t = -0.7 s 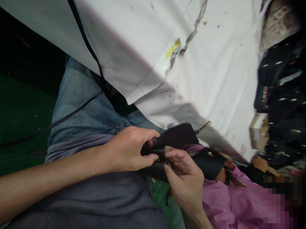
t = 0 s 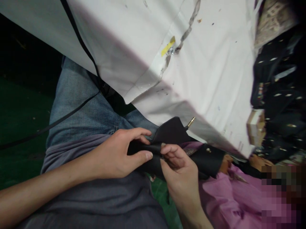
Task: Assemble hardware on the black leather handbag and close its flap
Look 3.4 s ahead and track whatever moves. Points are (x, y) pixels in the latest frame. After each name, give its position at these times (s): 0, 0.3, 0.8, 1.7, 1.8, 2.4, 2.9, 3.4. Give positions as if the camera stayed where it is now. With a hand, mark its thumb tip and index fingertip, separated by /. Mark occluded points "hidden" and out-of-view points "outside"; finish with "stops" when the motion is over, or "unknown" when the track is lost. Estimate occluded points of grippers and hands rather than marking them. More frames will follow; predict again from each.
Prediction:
black leather handbag: (163, 144) (164, 141) (166, 142) (169, 147) (170, 148) (163, 149) stops
left hand: (150, 153)/(154, 134) (157, 156)/(155, 135) (147, 151)/(151, 147) (138, 147)/(143, 149) (137, 146)/(141, 150) (131, 136)/(133, 140) (133, 136)/(132, 139) (131, 136)/(127, 139)
right hand: (156, 157)/(161, 153) (153, 154)/(159, 151) (149, 153)/(153, 145) (145, 147)/(144, 138) (145, 146)/(143, 138) (141, 142)/(140, 133) (141, 140)/(142, 132) (140, 140)/(141, 132)

